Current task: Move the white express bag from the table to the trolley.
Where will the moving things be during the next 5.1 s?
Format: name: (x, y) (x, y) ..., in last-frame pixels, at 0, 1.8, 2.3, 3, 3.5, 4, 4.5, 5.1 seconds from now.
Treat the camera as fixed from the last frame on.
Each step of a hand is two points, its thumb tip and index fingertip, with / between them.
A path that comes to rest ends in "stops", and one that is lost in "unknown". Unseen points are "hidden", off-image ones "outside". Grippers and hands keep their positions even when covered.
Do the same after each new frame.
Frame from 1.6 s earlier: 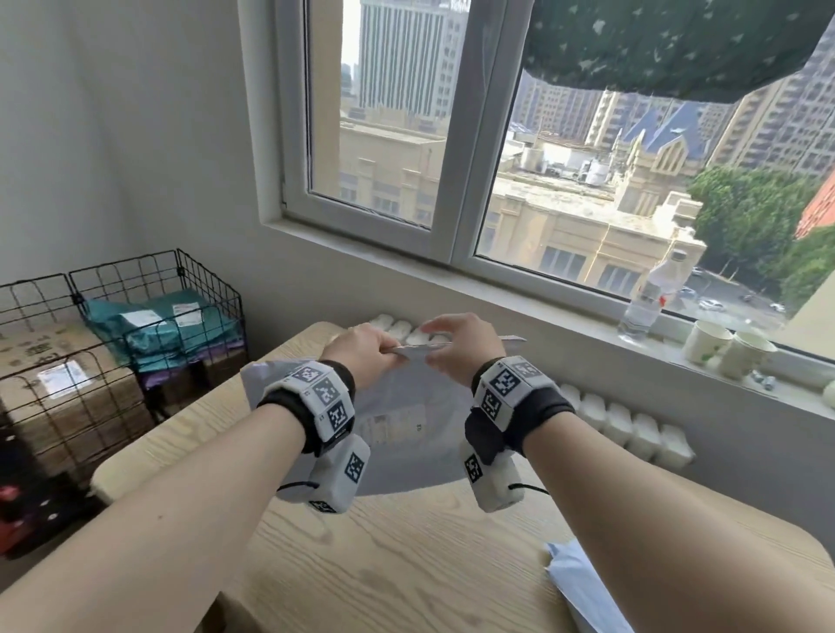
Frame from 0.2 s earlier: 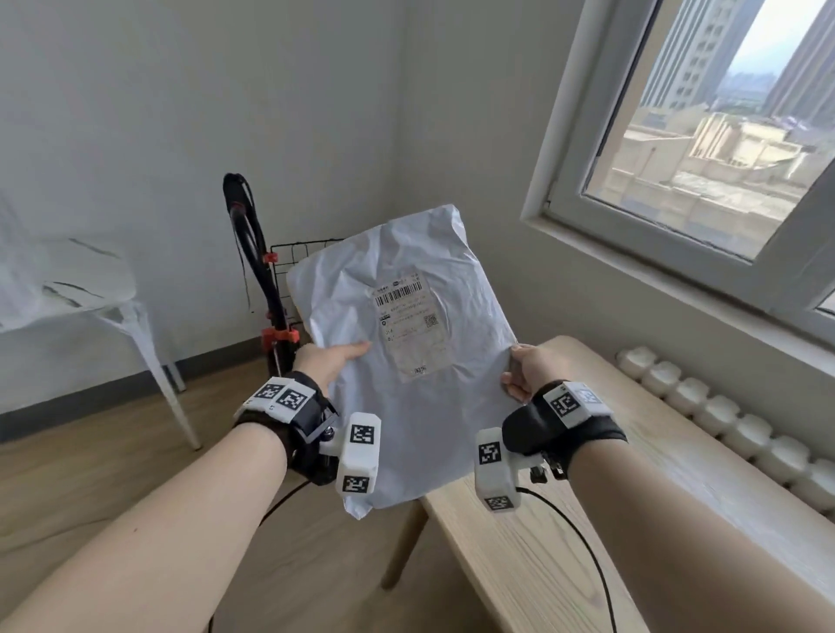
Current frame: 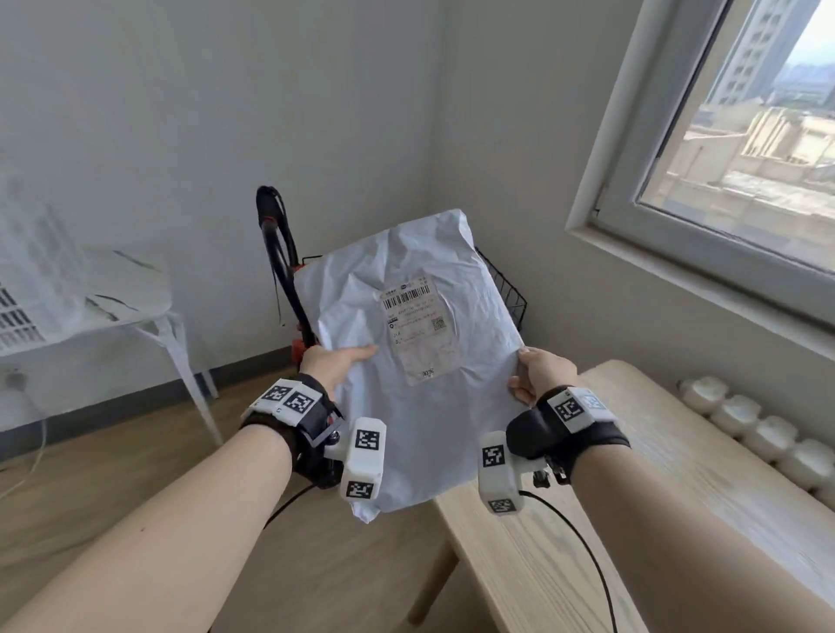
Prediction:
white express bag with barcode label: (411, 359) (364, 290) (368, 317) (358, 288) stops
right hand: (518, 353)/(512, 347) (405, 291)/(406, 297) (401, 304)/(398, 311) (402, 275)/(400, 282) (433, 259)/(429, 252) (499, 321)/(497, 306) outside/(721, 598) outside

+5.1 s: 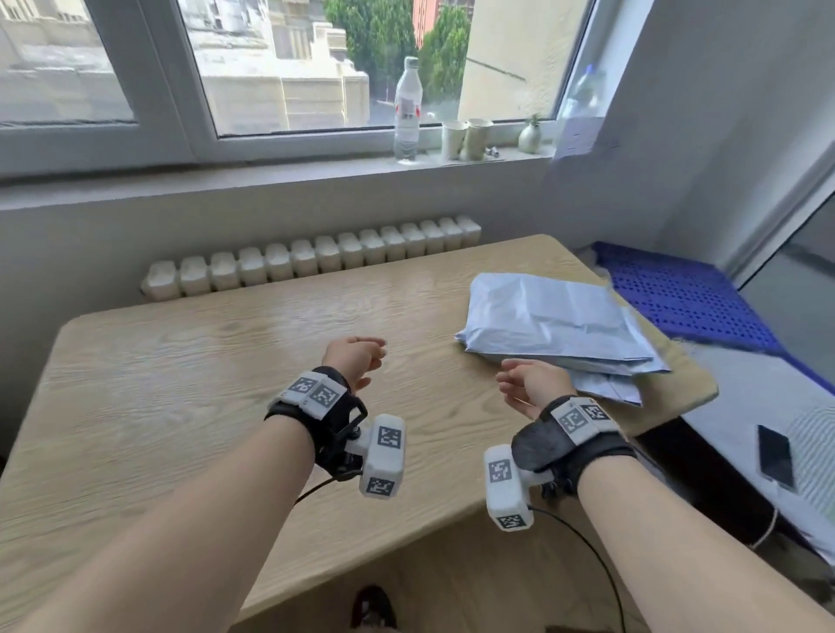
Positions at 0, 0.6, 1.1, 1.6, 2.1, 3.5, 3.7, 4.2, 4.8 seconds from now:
smooth white express bag: (551, 320) (551, 320) (536, 318) (501, 251) (477, 203) (127, 330) outside outside outside
left hand: (383, 354)/(393, 343) (456, 329)/(457, 325) (491, 315)/(491, 315) (505, 205)/(517, 208) (453, 210)/(456, 211) (35, 380)/(23, 354) outside outside outside
right hand: (512, 378)/(504, 365) (555, 343)/(547, 331) (545, 314)/(541, 310) (556, 252)/(549, 258) (548, 180)/(537, 185) (153, 275)/(88, 253) outside outside outside

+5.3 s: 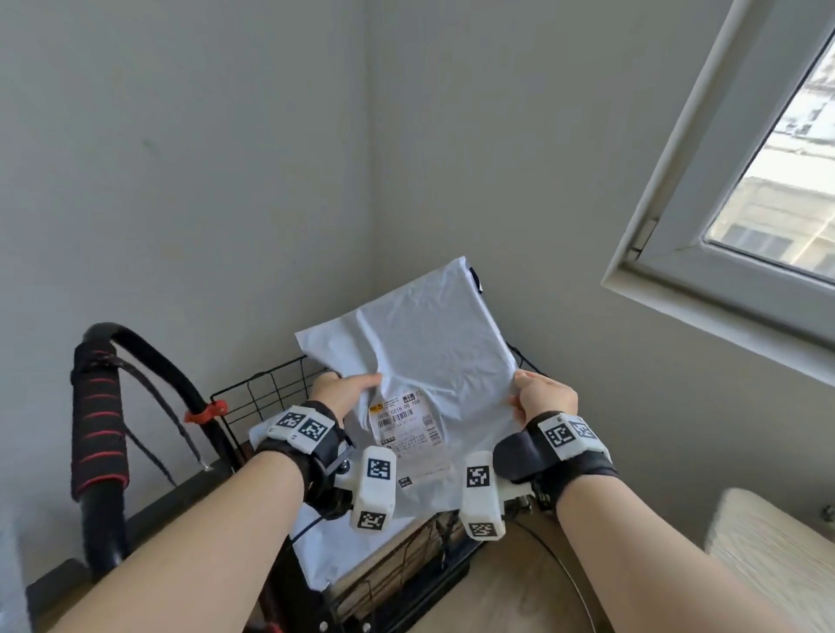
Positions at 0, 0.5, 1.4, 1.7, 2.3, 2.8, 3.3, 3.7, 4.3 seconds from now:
smooth white express bag: (415, 385) (408, 346) (428, 405) (433, 407) (437, 402) (442, 401) (450, 396) stops
left hand: (379, 374)/(354, 385) (369, 334)/(359, 337) (381, 403)/(376, 404) (398, 400)/(391, 405) (427, 389)/(411, 373) (436, 406)/(411, 378) (422, 374)/(411, 368) (432, 366)/(435, 365) (654, 567)/(667, 574)
right hand: (515, 377)/(508, 370) (501, 331)/(487, 330) (469, 367)/(462, 367) (439, 395)/(440, 387) (437, 393)/(450, 384) (439, 393)/(451, 387) (458, 374)/(453, 372) (497, 393)/(485, 386) outside

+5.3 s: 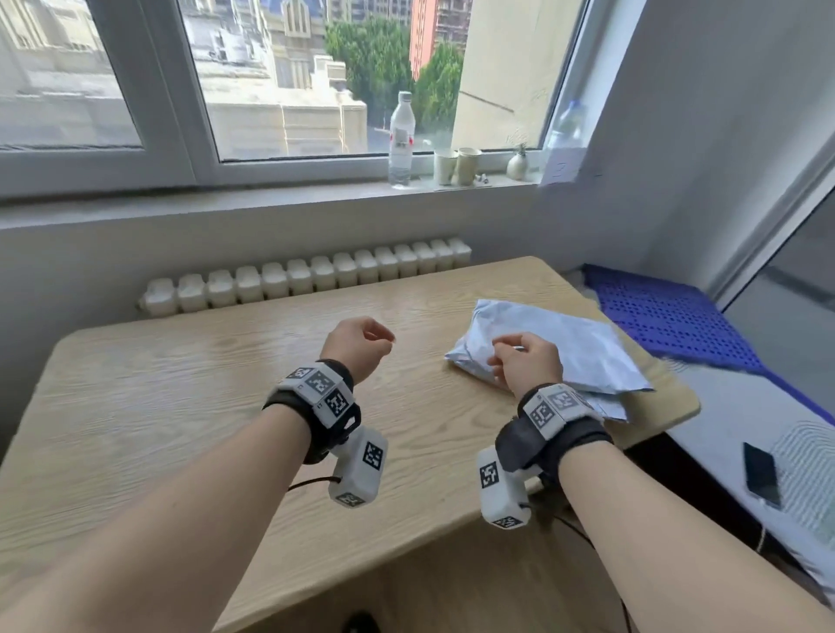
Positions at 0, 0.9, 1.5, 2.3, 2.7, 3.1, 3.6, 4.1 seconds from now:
white express bag with red writing: (555, 346) (529, 392) (475, 342) (400, 310) (293, 320) (79, 372) outside outside
left hand: (391, 341)/(399, 338) (475, 344)/(464, 343) (488, 277)/(494, 275) (425, 246)/(428, 240) (256, 286)/(265, 274) outside outside outside
right hand: (499, 346)/(491, 344) (549, 353)/(544, 346) (535, 329)/(520, 303) (472, 234)/(451, 228) (373, 241)/(355, 178) (200, 330)/(225, 274) outside outside

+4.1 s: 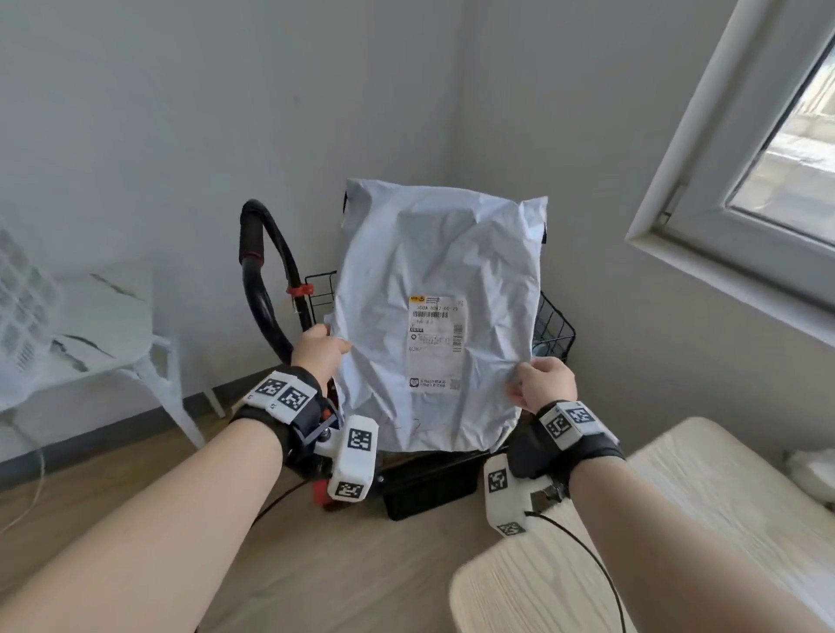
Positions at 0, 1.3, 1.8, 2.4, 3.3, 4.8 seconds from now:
white express bag with red writing: (437, 320) (372, 306) (383, 326) (386, 332) (380, 344) (380, 344)
left hand: (348, 346)/(353, 333) (334, 313)/(333, 323) (342, 335)/(334, 344) (349, 335)/(341, 339) (415, 270)/(417, 269) outside
right hand: (516, 367)/(511, 366) (426, 316)/(427, 312) (430, 315)/(425, 312) (415, 331)/(409, 328) (456, 288)/(450, 283) outside

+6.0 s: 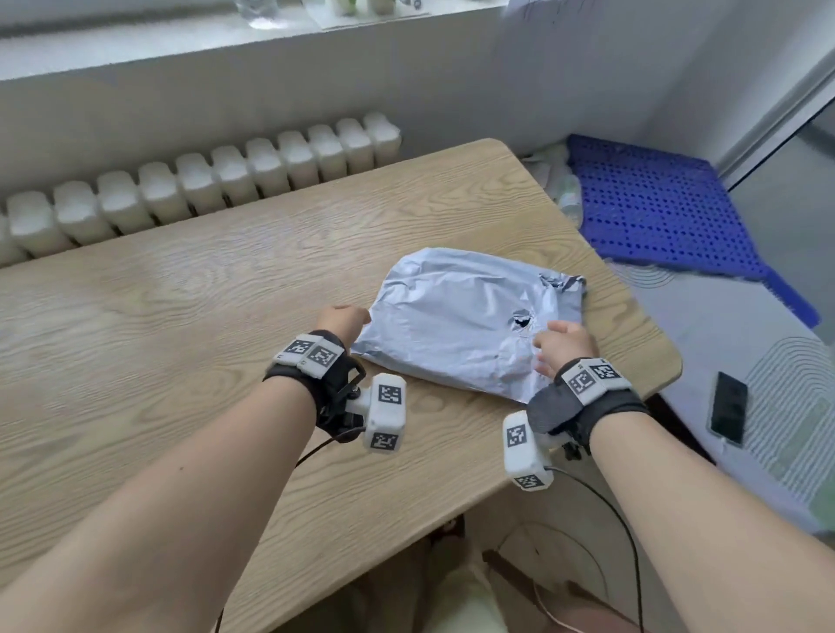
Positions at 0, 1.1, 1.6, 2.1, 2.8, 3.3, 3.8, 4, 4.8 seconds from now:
crumpled white express bag: (470, 320) (406, 219) (67, 294) outside hidden hidden hidden hidden hidden
left hand: (368, 318)/(361, 316) (355, 319)/(324, 271) (45, 311)/(38, 289) outside unknown
right hand: (532, 339)/(540, 324) (395, 178)/(408, 181) (217, 168)/(211, 188) outside outside outside unknown

